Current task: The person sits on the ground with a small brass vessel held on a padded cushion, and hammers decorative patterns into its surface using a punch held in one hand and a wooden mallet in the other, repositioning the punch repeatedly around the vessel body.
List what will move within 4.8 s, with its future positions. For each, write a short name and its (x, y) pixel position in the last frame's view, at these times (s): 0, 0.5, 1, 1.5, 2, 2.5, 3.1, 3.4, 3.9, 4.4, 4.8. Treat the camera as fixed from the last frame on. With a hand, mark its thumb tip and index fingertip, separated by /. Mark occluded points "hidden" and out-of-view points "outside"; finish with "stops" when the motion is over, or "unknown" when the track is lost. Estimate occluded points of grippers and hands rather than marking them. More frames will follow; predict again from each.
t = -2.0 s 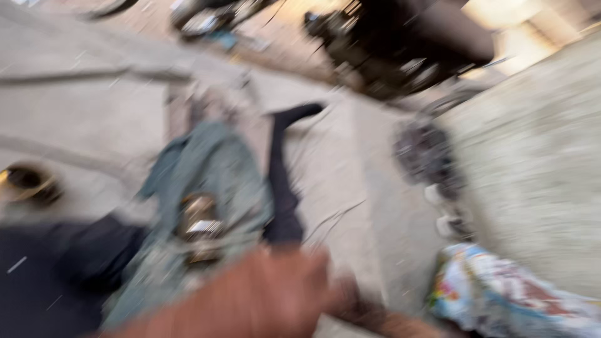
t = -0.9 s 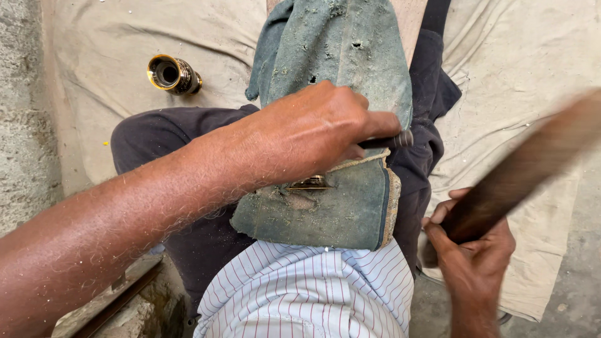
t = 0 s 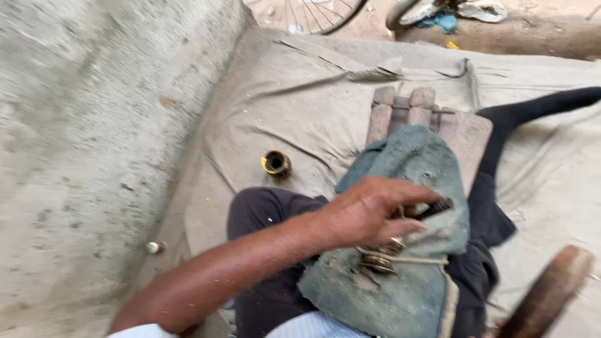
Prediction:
wooden mallet: (545, 299) outside (492, 287) (488, 257) hidden hidden outside (597, 309) (595, 275) outside outside
dark metal punch: (430, 210) (432, 229) (429, 248) (425, 237) (395, 218) (392, 213) (426, 227) (436, 235) (435, 237) (430, 237) (428, 235)
left hand: (423, 232)/(441, 196) (424, 249)/(447, 216) (416, 262)/(445, 244) (414, 249)/(434, 230) (390, 239)/(397, 210) (387, 234)/(396, 207) (418, 248)/(437, 213) (420, 256)/(448, 227) (427, 260)/(444, 226) (416, 256)/(441, 224) (417, 258)/(432, 226)
right hand: (486, 306)/(501, 299) outside (470, 262)/(487, 259) (471, 259)/(485, 258) (476, 270)/(489, 270) unknown

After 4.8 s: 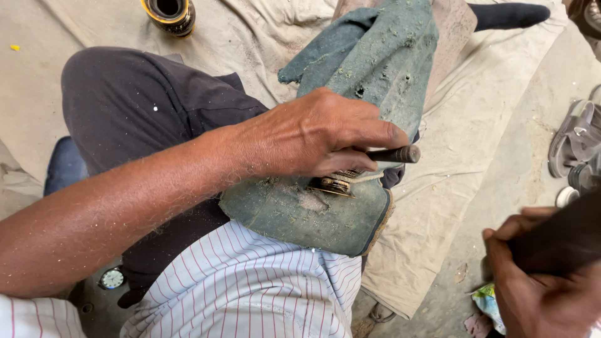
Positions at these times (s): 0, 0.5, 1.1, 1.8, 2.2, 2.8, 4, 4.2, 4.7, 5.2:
wooden mallet: (559, 239) (582, 221) (510, 155) (466, 155) (517, 239) (460, 205) (456, 220) (458, 220) (512, 261) (464, 206)
dark metal punch: (392, 155) (380, 152) (323, 114) (368, 137) (397, 158) (399, 163) (405, 171) (406, 173) (407, 175) (384, 142)
small engraved brass vessel: (336, 178) (336, 178) (343, 149) (338, 183) stops
left hand: (372, 176)/(402, 146) (364, 170)/(396, 139) (325, 150)/(334, 115) (360, 163)/(374, 122) (379, 173)/(399, 147) (377, 174)/(406, 149) (380, 184)/(422, 161) (381, 188)/(422, 165) (384, 180)/(419, 166) (369, 162)/(392, 128)
right hand: (497, 248)/(522, 225) (495, 233)/(528, 213) (422, 216)/(439, 194) (389, 211)/(410, 188) (430, 266)/(462, 249) (425, 260)/(452, 250) (421, 263)/(444, 266) (424, 265)/(447, 268) (429, 261)/(446, 266) (436, 264)/(472, 259)

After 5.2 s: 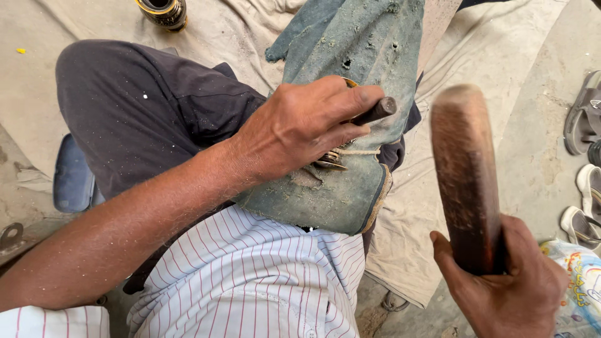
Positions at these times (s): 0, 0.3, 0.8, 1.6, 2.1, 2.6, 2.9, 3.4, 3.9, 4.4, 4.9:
wooden mallet: (467, 178) (449, 175) (520, 172) (514, 192) (504, 205) (550, 206) (489, 157) (497, 149) (490, 168) (582, 181) (573, 186)
dark metal punch: (374, 112) (371, 124) (391, 128) (403, 136) (403, 139) (371, 104) (373, 123) (376, 120) (386, 126) (393, 130) (397, 133)
left hand: (361, 136)/(380, 96) (364, 139)/(391, 97) (373, 144)/(403, 111) (380, 149)/(419, 121) (379, 153)/(418, 130) (369, 132)/(383, 90) (361, 138)/(372, 100) (365, 138)/(381, 100) (368, 139)/(393, 106) (374, 148)/(405, 113) (376, 148)/(412, 117)
right hand: (441, 241)/(478, 232) (454, 240)/(486, 218) (451, 239)/(490, 229) (443, 244)/(471, 243) (441, 249)/(465, 251) (453, 246)/(469, 240) (497, 222)/(527, 193) (498, 201)/(527, 186) (506, 227)/(526, 202) (499, 218)/(525, 206) (496, 222)/(526, 205)

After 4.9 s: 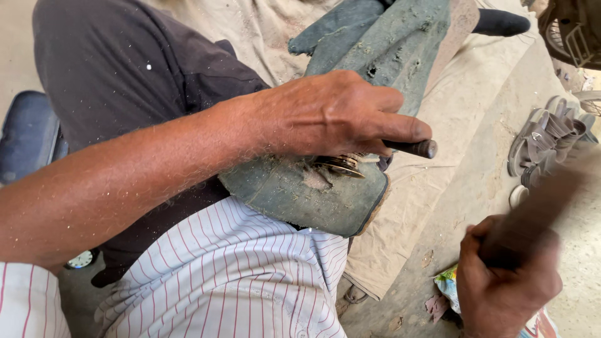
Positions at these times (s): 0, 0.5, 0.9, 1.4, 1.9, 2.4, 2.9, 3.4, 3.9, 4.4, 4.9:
wooden mallet: (540, 211) (483, 199) (480, 206) (560, 167) (453, 151) (469, 158) (426, 170) (417, 176) (528, 197) (443, 186) (500, 252)
dark metal punch: (410, 147) (411, 151) (413, 150) (373, 104) (368, 120) (355, 126) (354, 130) (349, 133) (368, 136) (379, 138) (377, 57)
small engraved brass vessel: (341, 162) (341, 162) (341, 162) (341, 162) (341, 162) (341, 162) (341, 162) (341, 162) (341, 162) (341, 162) (352, 128)
left hand: (386, 158)/(429, 136) (388, 158)/(429, 140) (390, 154)/(425, 137) (369, 135)/(380, 94) (367, 141)/(378, 109) (351, 143)/(366, 117) (348, 145)/(372, 117) (348, 147)/(373, 121) (354, 149)/(384, 124) (363, 153)/(396, 127) (374, 100)/(393, 48)
right hand: (472, 234)/(500, 223) (474, 230)/(493, 216) (465, 233)/(484, 231) (502, 218)/(519, 209) (513, 212)/(533, 176) (483, 214)/(507, 180) (474, 216)/(492, 192) (467, 221)/(477, 197) (470, 216)/(486, 203) (483, 218)/(497, 210) (423, 208)/(467, 209)

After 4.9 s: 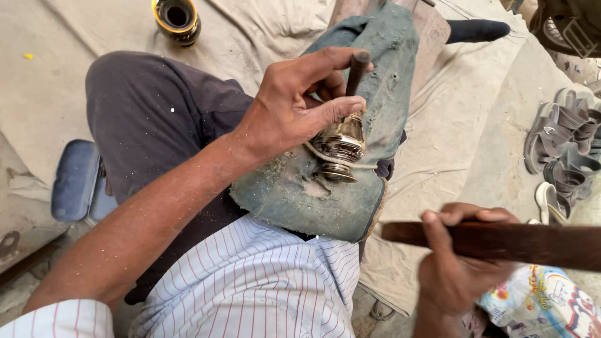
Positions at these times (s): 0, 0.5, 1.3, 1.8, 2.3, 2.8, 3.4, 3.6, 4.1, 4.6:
wooden mallet: (502, 241) (472, 213) (432, 177) (399, 179) (424, 169) (439, 165) (440, 163) (414, 164) (462, 187) (445, 154)
dark metal punch: (355, 77) (396, 130) (382, 140) (384, 140) (385, 142) (389, 140) (390, 138) stops
small engraved brass vessel: (341, 139) (343, 165) stops
left hand: (358, 113)/(367, 68) (380, 149)/(405, 115) (363, 154)/(390, 128) (368, 149)/(389, 128) (367, 155)/(393, 129) (367, 156)/(396, 127) (369, 156)/(399, 127) (370, 155)/(397, 127) (370, 156)/(399, 124) (374, 155)/(401, 121)
right hand: (422, 207)/(464, 204) (404, 218)/(426, 208) (385, 219)/(396, 198) (390, 223)/(397, 200) (396, 215)/(405, 196) (401, 212)/(414, 193) (406, 211)/(417, 192) (404, 214)/(414, 191) (416, 208)/(426, 190) (424, 208)/(433, 191)

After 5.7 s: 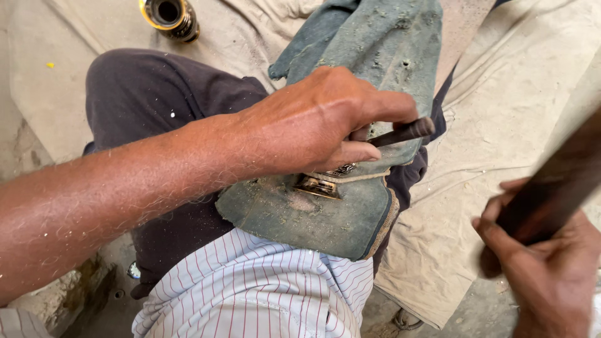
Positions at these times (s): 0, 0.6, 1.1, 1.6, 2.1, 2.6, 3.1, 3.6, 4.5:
wooden mallet: (549, 192) (498, 164) (504, 148) (520, 143) (548, 129) (526, 126) (522, 140) outside outside
dark metal punch: (401, 134) (400, 133) (398, 128) (395, 124) (391, 126) (387, 124) (385, 123) stops
left hand: (378, 161)/(413, 117) (379, 160)/(415, 114) (378, 157)/(409, 111) (379, 157)/(412, 107) (376, 157)/(409, 104) (372, 155)/(400, 101) (369, 155)/(389, 101) (368, 155)/(392, 102) (370, 154)/(394, 96)
right hand: (475, 219)/(493, 193) (494, 222)/(507, 195) (504, 219)/(521, 185) (511, 213)/(530, 178) (517, 205)/(539, 169) (543, 189)/(564, 183) (565, 191)/(590, 169) (560, 182)/(586, 162) (585, 192)/outside

